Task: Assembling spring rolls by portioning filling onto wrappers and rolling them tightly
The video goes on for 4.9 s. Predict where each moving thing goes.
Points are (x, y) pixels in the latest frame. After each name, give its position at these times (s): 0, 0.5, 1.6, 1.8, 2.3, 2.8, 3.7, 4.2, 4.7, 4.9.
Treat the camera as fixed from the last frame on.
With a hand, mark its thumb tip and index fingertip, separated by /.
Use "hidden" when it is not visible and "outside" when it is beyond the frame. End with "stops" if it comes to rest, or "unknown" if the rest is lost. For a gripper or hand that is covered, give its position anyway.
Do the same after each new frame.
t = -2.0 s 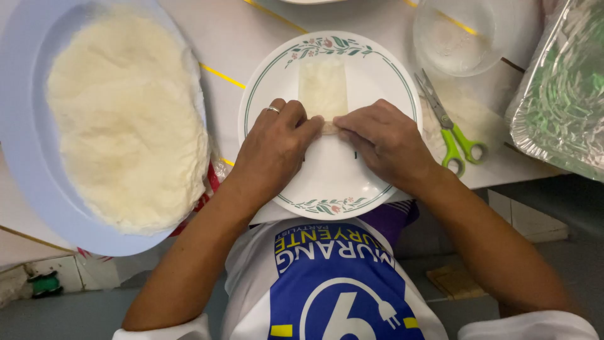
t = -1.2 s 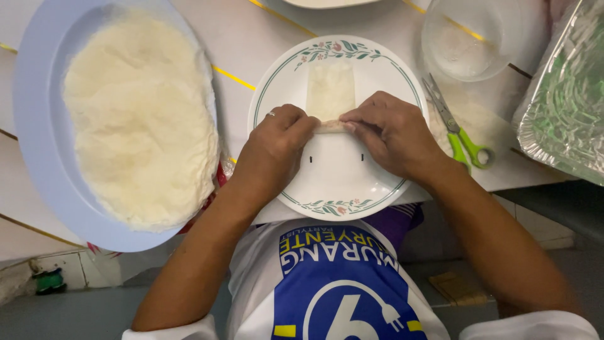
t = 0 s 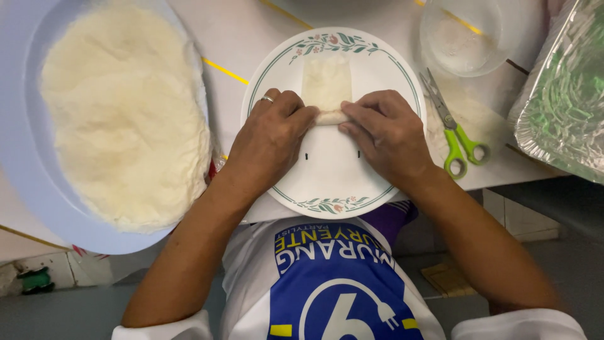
left hand: (308, 119)/(313, 115) (311, 121)/(316, 113) (316, 128)/(325, 119) (316, 125)/(325, 117) (315, 127)/(322, 120) (312, 129)/(320, 118) (311, 119)/(315, 115) (314, 114)/(319, 110) stops
right hand: (348, 120)/(345, 108) (348, 121)/(343, 107) (349, 128)/(345, 116) (355, 128)/(352, 117) (354, 123)/(352, 116) (350, 123)/(346, 115) (356, 119)/(353, 109) (353, 114)/(349, 107) (357, 116)/(357, 105) (359, 114)/(358, 106)

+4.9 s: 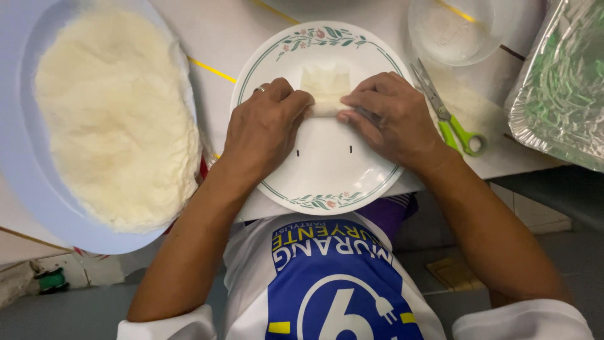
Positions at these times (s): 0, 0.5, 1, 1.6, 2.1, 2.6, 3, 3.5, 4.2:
spring roll in a pale wrapper: (326, 99) (325, 102) (326, 103) (328, 101) (328, 95) (329, 92) (327, 88) (326, 88) (324, 83)
left hand: (302, 110)/(306, 106) (299, 120)/(303, 111) (300, 115)/(304, 110) (307, 117)/(310, 109) (306, 108)/(309, 101) (306, 105)/(314, 97) (309, 102)/(314, 87) (308, 97)/(311, 88) (311, 89)/(308, 79)
right hand: (346, 110)/(344, 102) (347, 111)/(343, 101) (349, 115)/(347, 107) (351, 112)/(345, 102) (352, 101)/(349, 93) (349, 104)/(350, 88) (342, 95)/(338, 89) (345, 93)/(342, 86) (339, 83)/(339, 77)

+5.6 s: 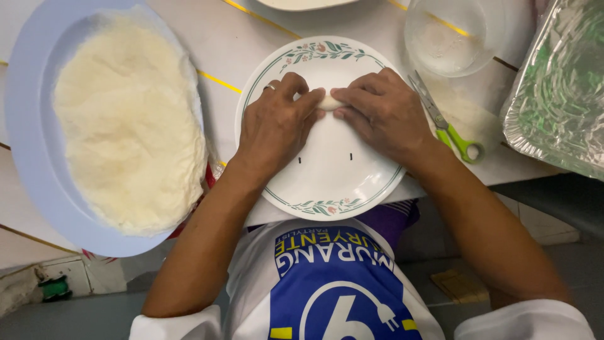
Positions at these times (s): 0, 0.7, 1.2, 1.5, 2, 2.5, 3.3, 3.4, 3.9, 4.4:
spring roll in a pale wrapper: (329, 101) (331, 101) (334, 103) (338, 115) (340, 132) (341, 141) (318, 129) (320, 132) (330, 149) (334, 158)
left hand: (318, 111)/(321, 95) (323, 110)/(323, 96) (322, 113)/(323, 101) (327, 129)/(328, 105) (341, 144)/(348, 120) (345, 149)/(352, 129) (317, 127)/(325, 122) (321, 131)/(329, 124) (327, 147)/(326, 135) (344, 168)/(328, 152)
right hand: (339, 106)/(336, 94) (337, 105)/(333, 89) (341, 109)/(338, 90) (338, 124)/(340, 104) (353, 135)/(370, 99) (353, 138)/(362, 124) (333, 177)/(356, 127) (332, 172)/(356, 124) (347, 163)/(348, 150) (356, 157)/(374, 123)

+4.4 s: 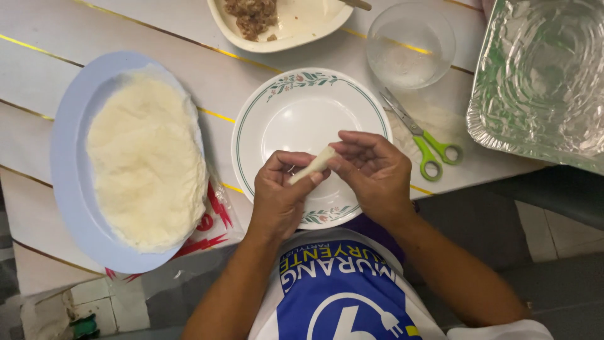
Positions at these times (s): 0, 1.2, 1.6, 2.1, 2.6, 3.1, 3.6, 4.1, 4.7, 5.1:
left hand: (323, 174)/(308, 162) (322, 180)/(320, 161) (321, 178)/(319, 161) (326, 181)/(319, 160) (323, 177)/(320, 158) (322, 176)/(320, 157) (324, 177)/(322, 159) (326, 178)/(324, 158) (332, 190)/(319, 155) (315, 186)/(309, 165)
right hand: (330, 162)/(342, 131) (328, 172)/(329, 164) (327, 173)/(329, 158) (330, 175)/(339, 150) (328, 172)/(331, 162) (330, 172)/(336, 158) (330, 170)/(331, 163) (332, 174)/(344, 150) (337, 167)/(340, 147) (347, 157)/(339, 145)

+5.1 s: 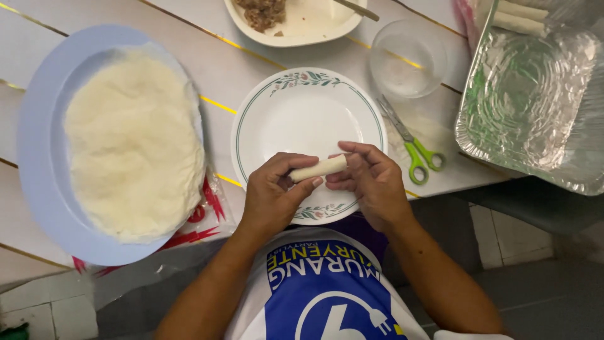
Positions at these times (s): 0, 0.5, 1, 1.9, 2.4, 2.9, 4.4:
spring roll in a pale wrapper: (318, 169) (314, 169) (309, 163) (313, 162) (309, 162) (310, 168) (323, 182)
left hand: (320, 181)/(315, 161) (315, 178)/(307, 155) (309, 170)/(301, 151) (318, 171)/(312, 150) (313, 163)/(315, 151) (316, 166)/(320, 160) (320, 180)/(331, 182)
right hand: (351, 156)/(341, 144) (332, 173)/(328, 155) (352, 163)/(332, 147) (320, 176)/(322, 158) (315, 170)/(318, 154) (316, 174)/(323, 151) (330, 192)/(327, 170)

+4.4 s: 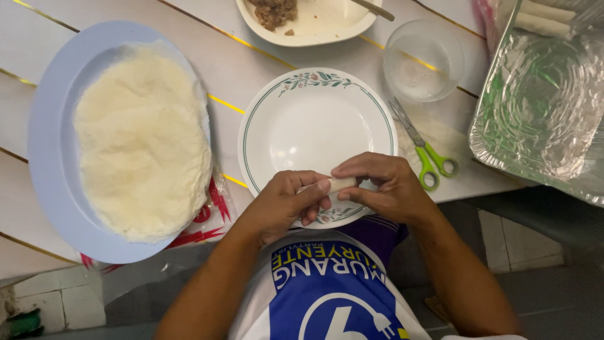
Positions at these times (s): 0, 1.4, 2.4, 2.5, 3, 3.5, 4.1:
left hand: (327, 183)/(339, 185) (331, 181)/(340, 166) (333, 184)/(338, 169) (334, 185)/(338, 168) (336, 184)/(344, 163) (332, 185)/(337, 159) (329, 184)/(335, 165)
right hand: (337, 196)/(335, 173) (339, 195)/(343, 153) (337, 192)/(337, 165) (337, 191)/(337, 164) (338, 193)/(341, 154) (339, 189)/(340, 173) (335, 195)/(336, 168)

